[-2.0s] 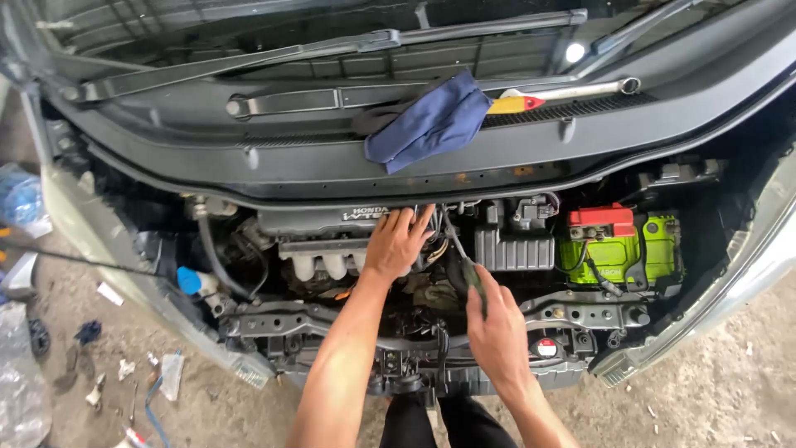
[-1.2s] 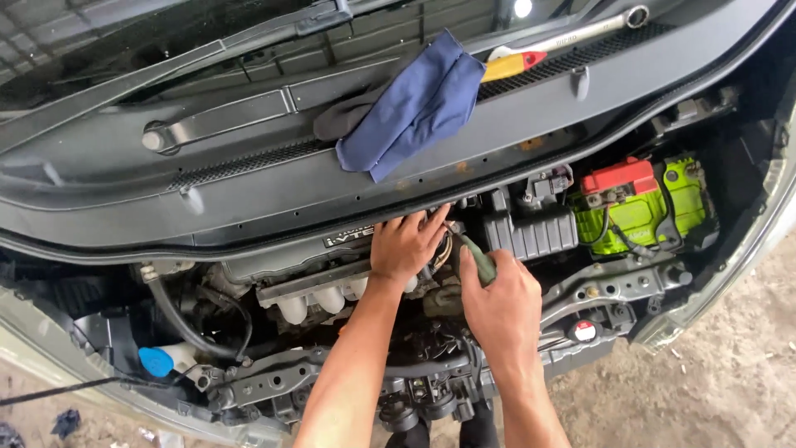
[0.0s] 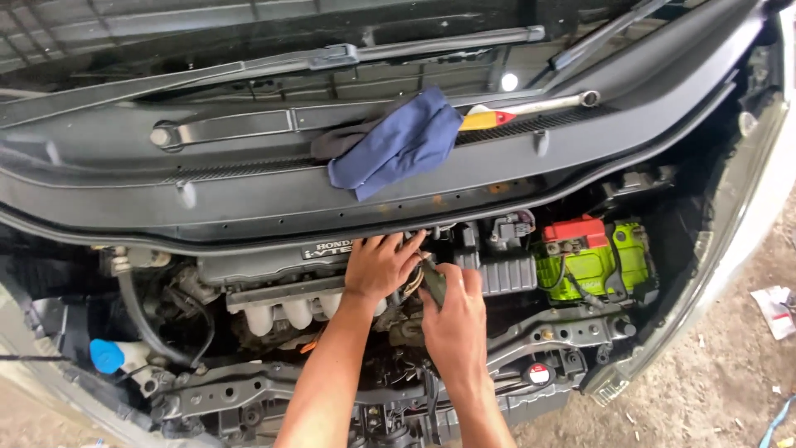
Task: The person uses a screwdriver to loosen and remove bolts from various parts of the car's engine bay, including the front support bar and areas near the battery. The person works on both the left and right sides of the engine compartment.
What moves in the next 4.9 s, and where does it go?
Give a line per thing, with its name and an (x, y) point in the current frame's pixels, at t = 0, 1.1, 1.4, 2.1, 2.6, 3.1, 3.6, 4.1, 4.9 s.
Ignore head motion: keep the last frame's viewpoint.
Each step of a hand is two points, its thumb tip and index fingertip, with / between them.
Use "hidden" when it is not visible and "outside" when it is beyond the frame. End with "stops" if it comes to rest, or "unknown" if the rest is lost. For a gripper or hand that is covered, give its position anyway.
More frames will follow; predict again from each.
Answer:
green-handled screwdriver: (432, 277) (436, 268) (433, 266) (434, 264) (430, 268) (468, 291) (434, 269) stops
right hand: (425, 290)/(439, 267) (430, 269)/(440, 272) (430, 269)/(440, 267) (427, 268)/(440, 266) (420, 284)/(438, 258) (477, 317)/(480, 296) (427, 283)/(450, 255) (422, 283)/(440, 274) (422, 289)/(441, 265)

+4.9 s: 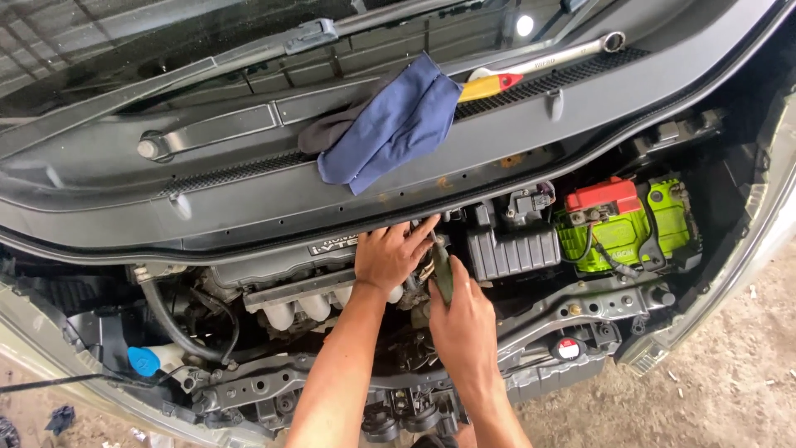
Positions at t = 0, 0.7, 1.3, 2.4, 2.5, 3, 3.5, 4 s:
green-handled screwdriver: (442, 263) (438, 259) (470, 280) (473, 251) (474, 248) (468, 236) (479, 243) (475, 246)
left hand: (432, 239)/(438, 216) (434, 238)/(438, 217) (441, 246)/(441, 214) (432, 236)/(439, 215) (433, 237)/(440, 215) (455, 221)/(467, 199) (467, 216)/(463, 196) (469, 225)/(465, 206)
right hand: (433, 285)/(452, 257) (436, 276)/(447, 270) (466, 311)/(476, 284) (472, 270)/(487, 253) (474, 264)/(487, 253) (467, 258)/(473, 237) (475, 245)/(489, 254) (466, 272)/(489, 235)

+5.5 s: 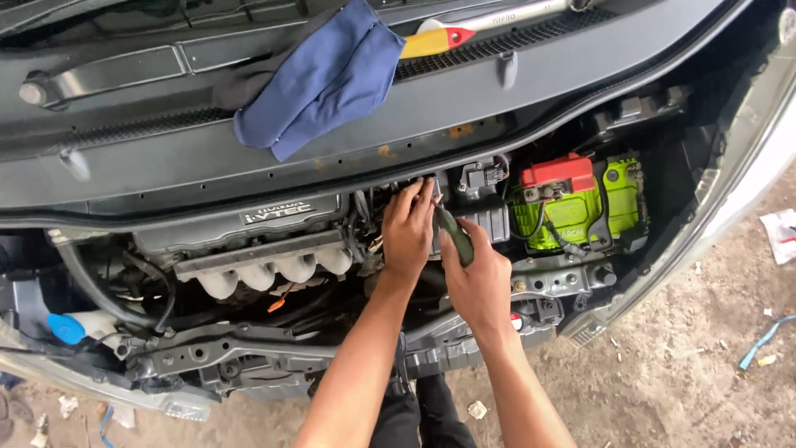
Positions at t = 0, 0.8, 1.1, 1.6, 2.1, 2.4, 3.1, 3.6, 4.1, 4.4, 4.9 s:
green-handled screwdriver: (449, 225) (453, 220) (451, 220) (448, 224) (450, 222) (451, 224) (462, 251) (414, 274) (408, 272) (408, 261) (349, 209)
left hand: (427, 194)/(424, 175) (438, 191)/(425, 177) (442, 191)/(425, 175) (443, 192)/(433, 173) (445, 198)/(434, 178) (433, 200)/(434, 177) (441, 206)/(431, 187) (401, 247)/(394, 229) (400, 244)/(393, 227) (400, 235)/(397, 221) (386, 215)/(390, 213)
right hand: (444, 236)/(460, 221) (453, 240)/(468, 218) (453, 241)/(468, 215) (446, 245)/(461, 216) (455, 237)/(464, 233) (454, 239)/(465, 232) (455, 271)/(467, 252) (418, 294)/(427, 263) (413, 295)/(423, 264) (392, 277)/(414, 264) (342, 209)/(368, 195)

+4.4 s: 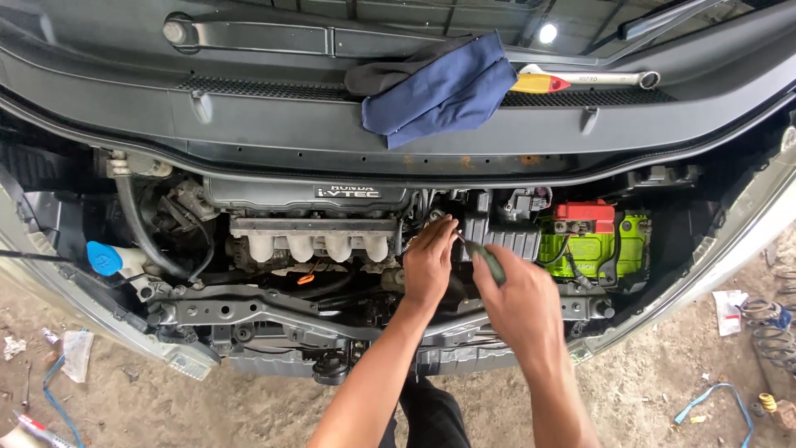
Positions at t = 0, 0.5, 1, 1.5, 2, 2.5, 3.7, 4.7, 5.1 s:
green-handled screwdriver: (480, 255) (447, 200) (451, 209) (449, 212) (453, 215) hidden hidden hidden hidden
left hand: (457, 234)/(458, 221) (446, 214)/(449, 214) (448, 215)/(448, 208) (444, 215)/(449, 209) (443, 215)/(449, 210) (440, 214)/(445, 213) (438, 217)/(445, 212) (440, 222)/(445, 216) (438, 222)/(433, 222)
right hand: (469, 265)/(480, 259) (442, 198)/(466, 192) (449, 194)/(466, 192) (448, 195)/(473, 183) (460, 207)/(477, 194) (446, 209)/(468, 189) (451, 194)/(478, 188) (443, 206)/(475, 202) (441, 219)/(473, 216)

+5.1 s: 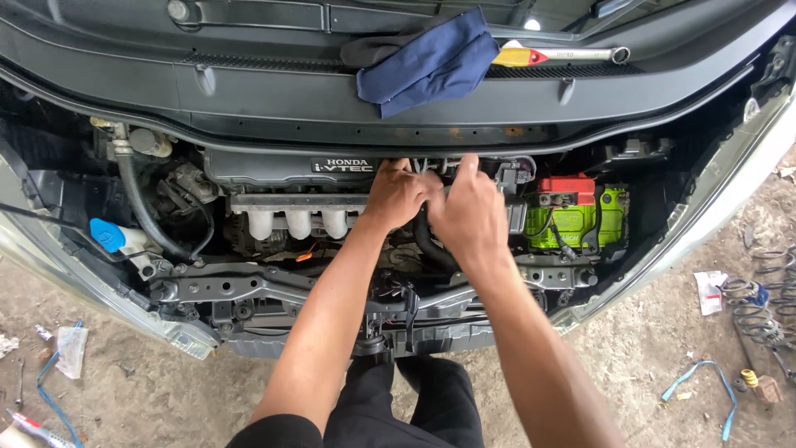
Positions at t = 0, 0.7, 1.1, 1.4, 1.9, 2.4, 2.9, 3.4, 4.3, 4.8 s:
green-handled screwdriver: hidden (557, 235) (562, 206) (564, 195) (569, 182) (567, 188) (575, 186) (606, 189) (605, 173) (601, 173)
left hand: (427, 196)/(422, 197) (510, 208)/(506, 193) (509, 190)/(506, 177) (505, 185)/(505, 177) (508, 183)/(509, 175) (512, 184)/(510, 174) (509, 186)/(509, 175) (527, 173)/(528, 161) stops
right hand: (428, 181)/(458, 179) (555, 248)/(564, 231) (568, 219)/(570, 206) (570, 206)/(575, 199) (563, 191)/(574, 180) (567, 203)/(567, 187) (569, 184)/(574, 183) (605, 195)/(603, 187) (593, 172)/(603, 169) (600, 181)/(606, 166)

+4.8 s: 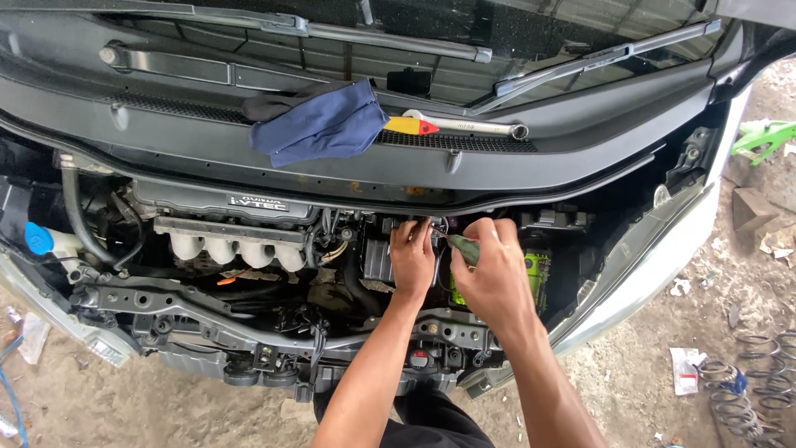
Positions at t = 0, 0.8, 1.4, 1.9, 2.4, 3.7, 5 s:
green-handled screwdriver: (459, 244) (453, 247) (447, 259) (442, 262) (449, 262) (494, 232) (489, 235)
left hand: (430, 227)/(430, 221) (427, 228)/(431, 218) (428, 228)/(429, 218) (424, 231)/(428, 218) (426, 232)/(428, 216) (463, 213)/(460, 212) (467, 215)/(462, 217)
right hand: (455, 252)/(466, 238) (444, 250)/(461, 244) (437, 265)/(446, 248) (433, 274)/(443, 249) (442, 268)/(445, 260) (488, 235)/(492, 223) (491, 230)/(503, 235)

